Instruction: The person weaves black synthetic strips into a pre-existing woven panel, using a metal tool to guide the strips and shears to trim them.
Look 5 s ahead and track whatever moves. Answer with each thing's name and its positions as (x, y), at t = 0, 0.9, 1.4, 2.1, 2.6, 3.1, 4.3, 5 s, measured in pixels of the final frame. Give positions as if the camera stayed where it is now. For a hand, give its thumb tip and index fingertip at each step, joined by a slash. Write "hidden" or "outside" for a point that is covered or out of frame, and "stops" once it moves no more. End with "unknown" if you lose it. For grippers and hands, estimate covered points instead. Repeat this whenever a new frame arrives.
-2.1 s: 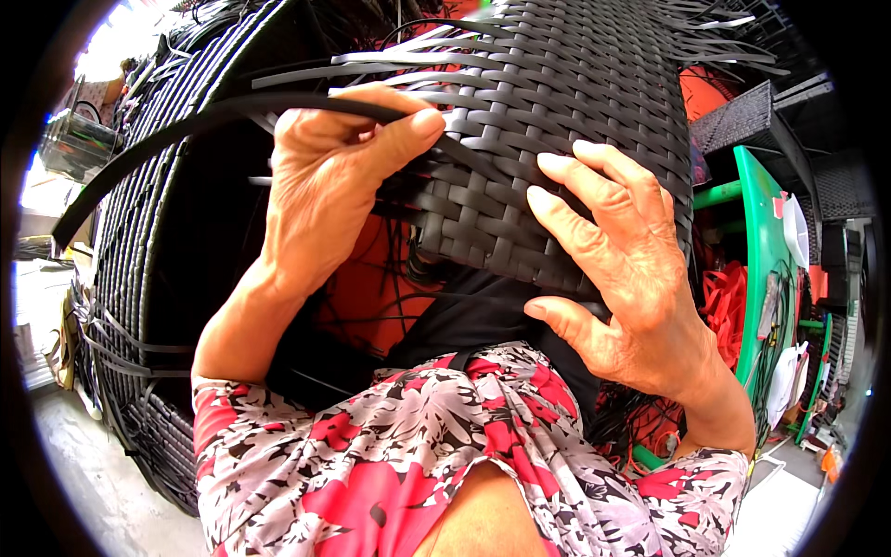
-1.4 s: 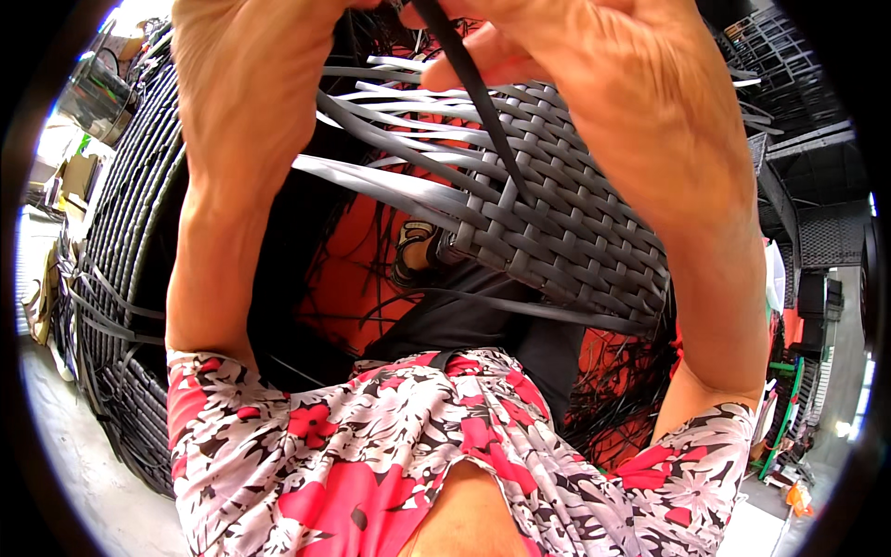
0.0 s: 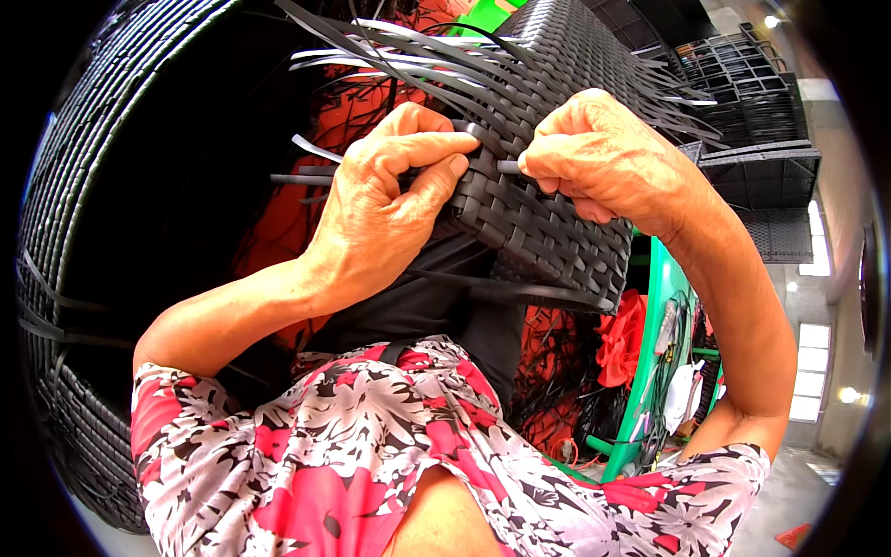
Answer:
black woven panel: (550, 181) (559, 172) (577, 156) (542, 184) (544, 168) (582, 204) (589, 105) (582, 113)
black synthetic strip: (510, 167) (504, 132) hidden hidden hidden hidden hidden hidden
left hand: (454, 163)/(474, 145) (491, 125)/(486, 129) (542, 258)/(584, 109) (504, 224)/(537, 160) (524, 133)/(521, 104) (554, 273)/(602, 171) (403, 239)/(507, 81) (421, 135)/(527, 55)
right hand: (533, 181)/(559, 200) (528, 140)/(557, 110) (542, 278)/(610, 157) (532, 258)/(550, 142) (544, 228)/(558, 132) (582, 299)/(612, 184) (460, 251)/(506, 88) (482, 176)/(545, 71)

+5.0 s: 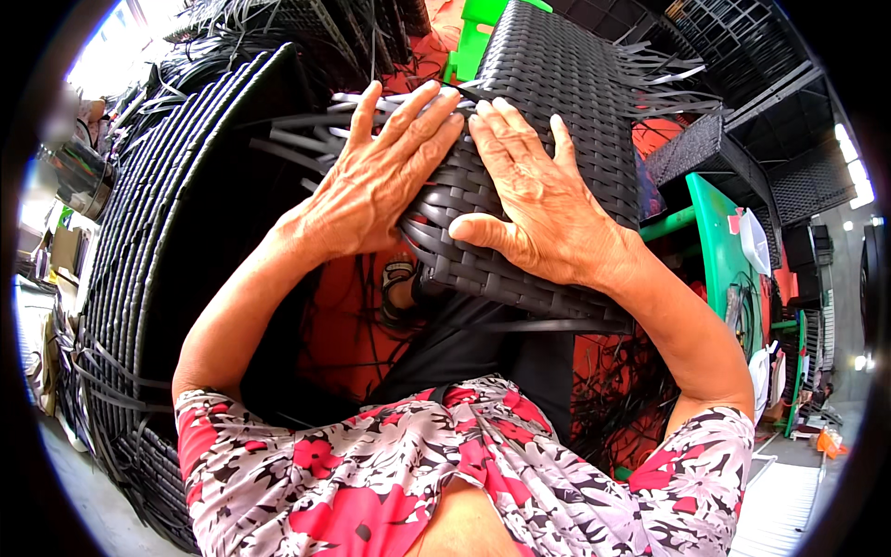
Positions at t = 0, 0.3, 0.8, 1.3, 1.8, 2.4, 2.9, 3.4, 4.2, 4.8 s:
black woven panel: (543, 139) (532, 142) (553, 195) (553, 195) (505, 204) (500, 209) (497, 192) (496, 179) (500, 154) (495, 125)
black synthetic strip: (536, 326) (536, 326) (536, 326) (545, 284) (566, 299) (574, 299) (452, 281) (443, 283) (394, 248) (363, 255)
left hand: (406, 210)/(460, 114) (407, 187)/(452, 110) (414, 288)/(432, 117) (510, 274)/(547, 305) (533, 276)/(541, 283) (558, 282)/(549, 281) (478, 282)/(495, 262) (486, 277)/(486, 232) (487, 225)/(484, 212) (426, 244)/(487, 272)
right hand: (447, 242)/(485, 119) (439, 218)/(477, 100) (620, 200)/(629, 152) (599, 278)/(611, 266) (602, 289)/(611, 288) (605, 284)/(614, 283) (567, 275)/(571, 266) (561, 267)/(566, 264) (515, 226)/(526, 230) (465, 234)/(471, 230)

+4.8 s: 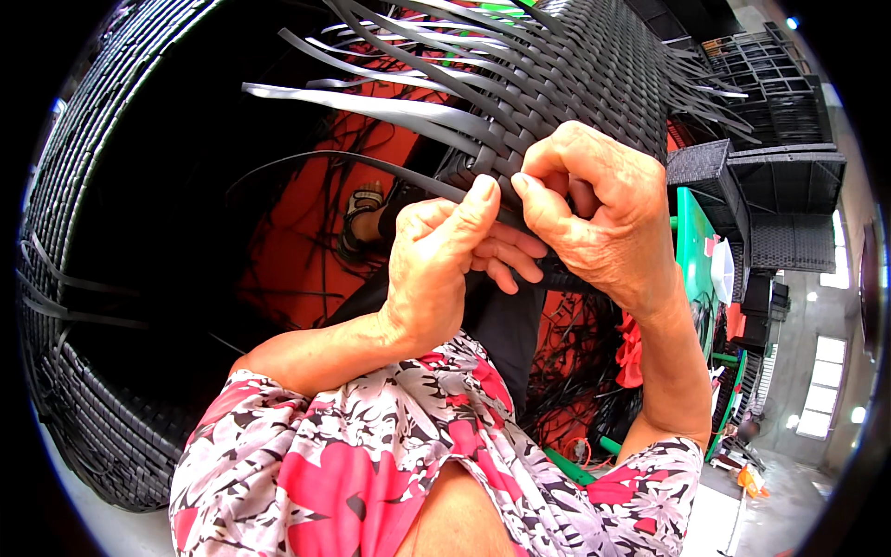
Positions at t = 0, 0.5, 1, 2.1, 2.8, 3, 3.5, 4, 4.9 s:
black woven panel: (571, 84) (555, 81) (571, 150) (571, 150) (571, 150) (573, 148) (580, 157) (577, 160) (571, 156)
black synthetic strip: (390, 168) (377, 150) (525, 309) (648, 366) (678, 337) (662, 325) (638, 300) (700, 337) (730, 378)
left hand: (481, 176)/(528, 228) (461, 155)/(544, 169) (493, 312)/(558, 276) (595, 357)/(605, 345) (562, 263)/(567, 248) (556, 238)/(585, 213) (576, 241)/(571, 245) (585, 247)/(582, 241) (587, 247)/(581, 223)
right hand: (526, 179)/(540, 177) (512, 159)/(527, 167) (723, 274)/(697, 262) (583, 401)/(576, 407) (620, 355)/(617, 350) (651, 347)/(646, 333) (645, 314)/(657, 294) (628, 308)/(644, 287) (624, 287)/(631, 289)

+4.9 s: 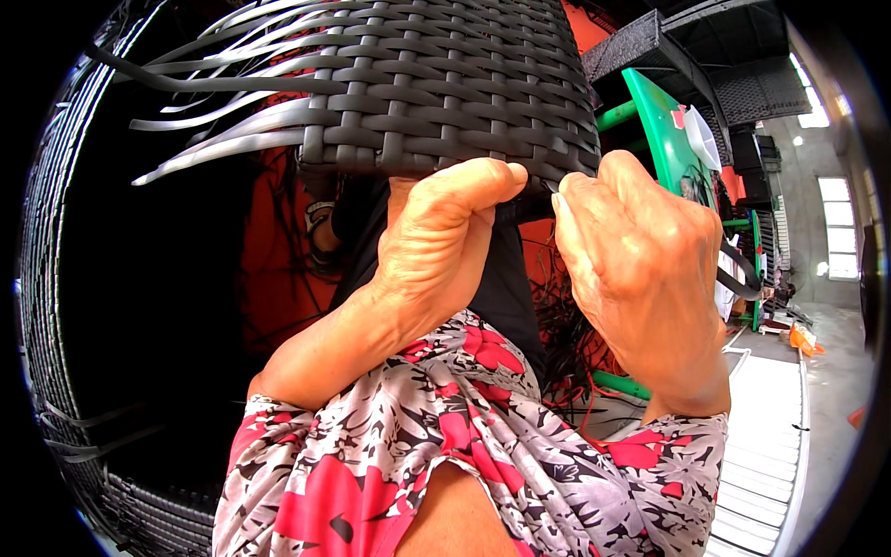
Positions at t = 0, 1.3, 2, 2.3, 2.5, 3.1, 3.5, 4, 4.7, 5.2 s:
black woven panel: (452, 84) (445, 95) (568, 82) stops
black synthetic strip: (745, 272) (618, 199) (589, 244) (589, 244) (589, 244) (589, 244) (663, 334) (503, 373) (648, 242) (633, 258)
metal weaving tool: hidden hidden (742, 281) (739, 272) (736, 265) (728, 245) (790, 281) (728, 73) (457, 206) (449, 192)
left hand: (506, 176)/(488, 152) (471, 172)/(495, 175) (596, 377)/(624, 331) (602, 410)/(618, 372) (615, 409)/(626, 381) (611, 513)/(614, 493) (747, 315)/(678, 220) unknown
right hand: (575, 202)/(583, 202) (585, 195)/(589, 191) (682, 339)/(658, 333) (671, 267)/(671, 268) (675, 311)/(690, 314) (705, 289)/(713, 263) (700, 288)/(739, 269) (544, 465)/(562, 470) (793, 333)/(793, 319) (734, 239)/(740, 200)

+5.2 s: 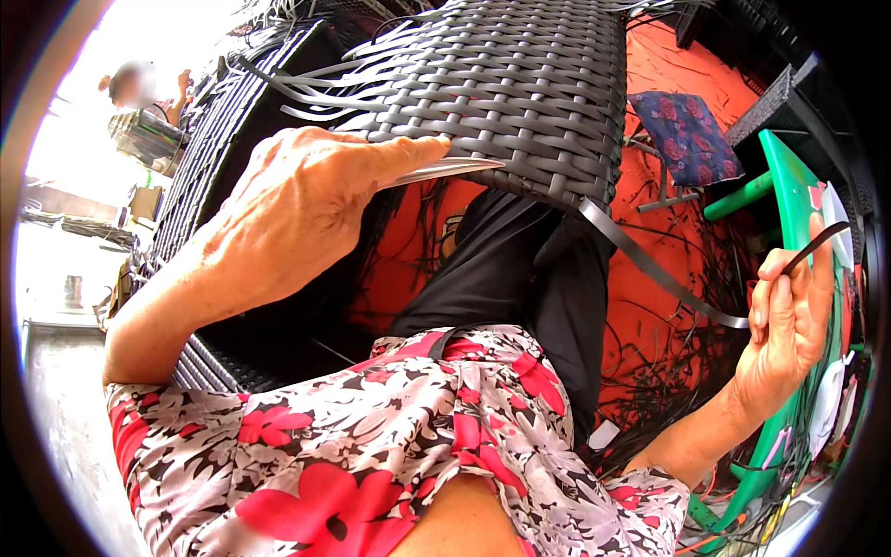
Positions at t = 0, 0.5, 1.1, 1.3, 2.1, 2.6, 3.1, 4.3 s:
black synthetic strip: (696, 306) (659, 303) (594, 298) (607, 292) (647, 303) (667, 316) (650, 302) (642, 311)
metal weaving tool: (418, 173) (412, 181) (437, 179) (433, 155) (447, 148) (478, 150) (450, 143) (427, 148)
left hand: (366, 172)/(423, 145) (355, 171)/(413, 149) (399, 158)/(463, 143) (415, 131)/(423, 128) (427, 131)/(410, 123) (473, 134)/(457, 130) (460, 121)/(440, 125) (447, 130)/(428, 139)
right hand: (792, 274)/(801, 219) (716, 219)/(714, 169) (614, 190)/(599, 166) (626, 195)/(617, 165) (619, 201)/(592, 165) (659, 217)/(640, 185) (629, 196)/(594, 155) (614, 207)/(595, 179)

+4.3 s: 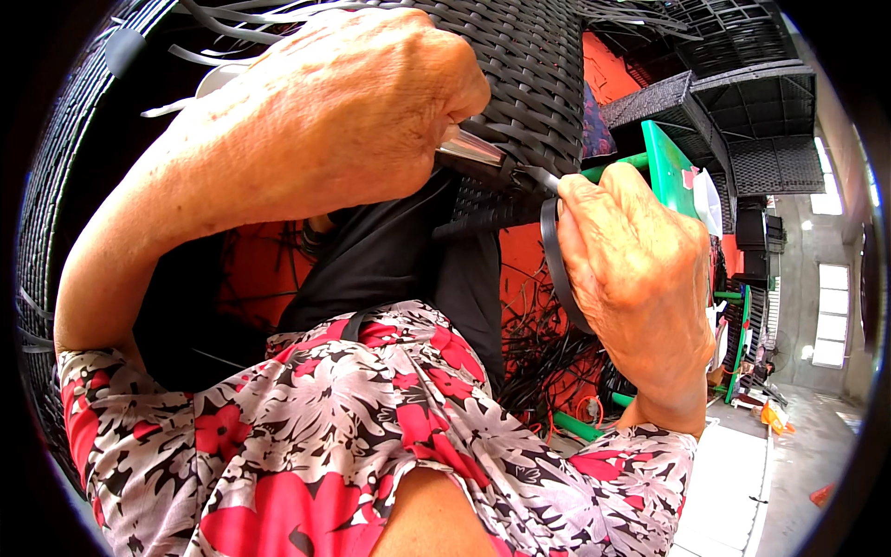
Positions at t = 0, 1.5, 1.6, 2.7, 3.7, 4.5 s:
black synthetic strip: (561, 285) (575, 272) (573, 273) (590, 279) (527, 178) (534, 180)
metal weaving tool: (462, 145) (466, 133) (466, 132) (430, 141) stops
left hand: (431, 112)/(410, 119) (440, 97)/(415, 102) (439, 98)/(416, 103) (410, 111)/(353, 103) (415, 118)/(357, 111) (418, 118)/(353, 104)
right hand: (576, 210)/(570, 188) (577, 201)/(571, 179) (575, 200)/(569, 179) (564, 187)/(548, 178) (548, 190)/(552, 178) (542, 187)/(545, 177)

